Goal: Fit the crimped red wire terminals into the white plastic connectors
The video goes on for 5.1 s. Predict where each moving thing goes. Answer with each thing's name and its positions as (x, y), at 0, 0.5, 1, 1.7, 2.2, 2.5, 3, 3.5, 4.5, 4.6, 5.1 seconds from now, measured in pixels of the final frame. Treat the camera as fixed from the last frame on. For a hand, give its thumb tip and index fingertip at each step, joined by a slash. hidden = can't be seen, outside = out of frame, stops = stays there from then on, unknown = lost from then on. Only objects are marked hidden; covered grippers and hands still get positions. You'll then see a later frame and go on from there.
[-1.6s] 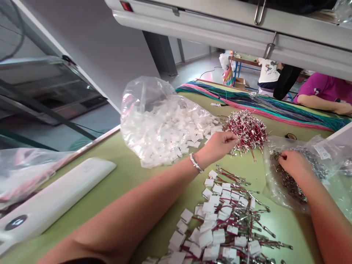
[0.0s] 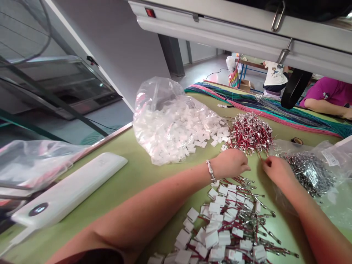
red wire with crimped terminals: (249, 168) (258, 163) hidden hidden hidden hidden hidden hidden hidden hidden hidden
red wire with crimped terminals: hidden hidden (247, 150) (254, 159) (254, 170) (252, 180) hidden hidden hidden hidden hidden
red wire with crimped terminals: hidden hidden hidden hidden hidden hidden hidden (246, 149) (256, 158) (257, 160) (255, 172)
left hand: (252, 168)/(245, 170) (250, 165)/(259, 162) (248, 149)/(246, 157) (256, 160)/(254, 167) (253, 171)/(250, 176) (251, 183)/(244, 184) (241, 154)/(244, 155) (246, 147)/(248, 150) (258, 160)/(256, 166) (259, 161)/(256, 168) (250, 171)/(249, 175)
right hand: (265, 163)/(266, 168) (264, 161)/(262, 169) (284, 162)/(283, 163) (265, 161)/(260, 159) (257, 170)/(261, 180) (256, 175)/(259, 184) (276, 153)/(276, 160) (278, 163)/(282, 168) (265, 161)/(260, 160) (263, 162)/(258, 162) (258, 171)/(262, 182)

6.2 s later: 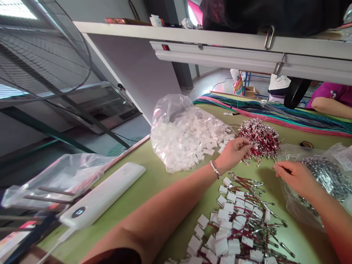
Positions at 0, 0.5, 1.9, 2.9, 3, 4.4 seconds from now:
left hand: (250, 146)/(250, 149) (254, 151)/(253, 135) (263, 166)/(262, 172) (231, 165)/(238, 167) (240, 165)/(239, 167) (253, 148)/(250, 151)
right hand: (274, 167)/(273, 174) (266, 170)/(263, 177) (269, 167)/(265, 170) (284, 163)/(287, 171) unknown

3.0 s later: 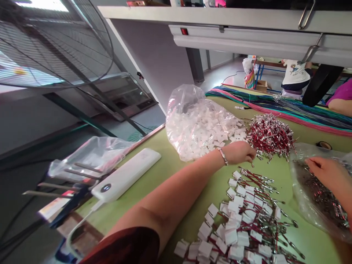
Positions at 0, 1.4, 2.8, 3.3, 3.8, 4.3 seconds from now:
red wire with crimped terminals: hidden hidden (272, 160) (276, 157) (279, 162) (282, 163)
left hand: (251, 160)/(250, 162) (267, 144)/(263, 147) (268, 159)/(271, 161) (280, 155)/(275, 159) (282, 160)/(278, 164) (269, 150)/(269, 154)

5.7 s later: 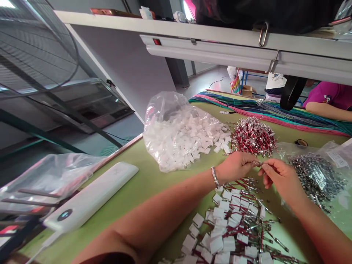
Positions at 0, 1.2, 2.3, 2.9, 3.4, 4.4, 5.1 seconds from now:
red wire with crimped terminals: hidden (250, 160) (256, 163) (259, 168) (256, 164) hidden hidden
white plastic connector: (246, 168) (246, 168) hidden hidden hidden (252, 157) (255, 167)
red wire with crimped terminals: hidden hidden hidden hidden hidden (264, 166) (259, 177)
left hand: (256, 164)/(257, 171) (248, 161)/(247, 167) (256, 161)/(254, 168) (256, 169)/(255, 173) (254, 164)/(253, 168) (254, 158)/(253, 157) (255, 169)/(256, 166)
right hand: (262, 165)/(261, 170) (295, 158)/(293, 160) (261, 165)/(260, 169) (262, 170)/(264, 180) (263, 167)/(256, 163) (265, 166)/(261, 170) (259, 178)/(265, 189)

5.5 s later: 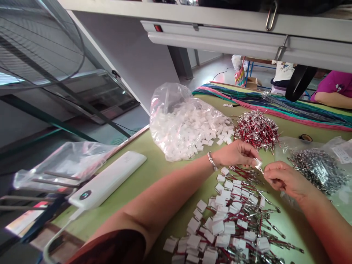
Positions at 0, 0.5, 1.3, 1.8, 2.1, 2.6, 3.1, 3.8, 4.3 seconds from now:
red wire with crimped terminals: (263, 172) (262, 163) (257, 167) (256, 235) hidden hidden hidden hidden hidden
left hand: (258, 166)/(260, 162) (260, 157)/(258, 155) (256, 162)/(254, 161) (257, 241)/(254, 244) (231, 177)/(233, 175) (228, 171)/(235, 164) (229, 172)/(230, 169) (229, 175)/(233, 171) (229, 177)/(233, 179)
right hand: (264, 174)/(274, 182) (261, 162)/(267, 176) (253, 169)/(262, 182) (248, 170)/(246, 175) (243, 172)/(243, 175) (250, 164)/(251, 167) (242, 176)/(243, 181) (247, 182)/(245, 185) (244, 182)/(237, 186)

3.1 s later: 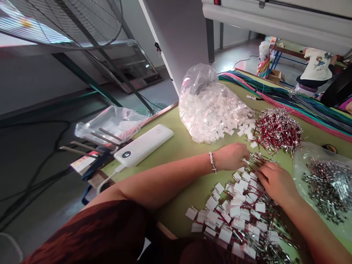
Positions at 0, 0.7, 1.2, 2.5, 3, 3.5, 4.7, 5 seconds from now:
white plastic connector: hidden hidden hidden hidden (253, 147) (266, 156) (266, 162) (259, 187)
left hand: (246, 165)/(247, 162) (245, 167)/(250, 165) (246, 170)/(249, 173) (255, 149)/(256, 148) (253, 149)/(257, 149) (267, 158)/(271, 155) (268, 163)/(269, 162) (257, 199)/(266, 190)
right hand: (258, 172)/(258, 177) (261, 178)/(258, 180) (260, 178)/(253, 179) (272, 166)/(266, 165) (273, 166)/(270, 172) (275, 165)/(272, 173) (269, 166)/(273, 178) (262, 167)/(264, 174)

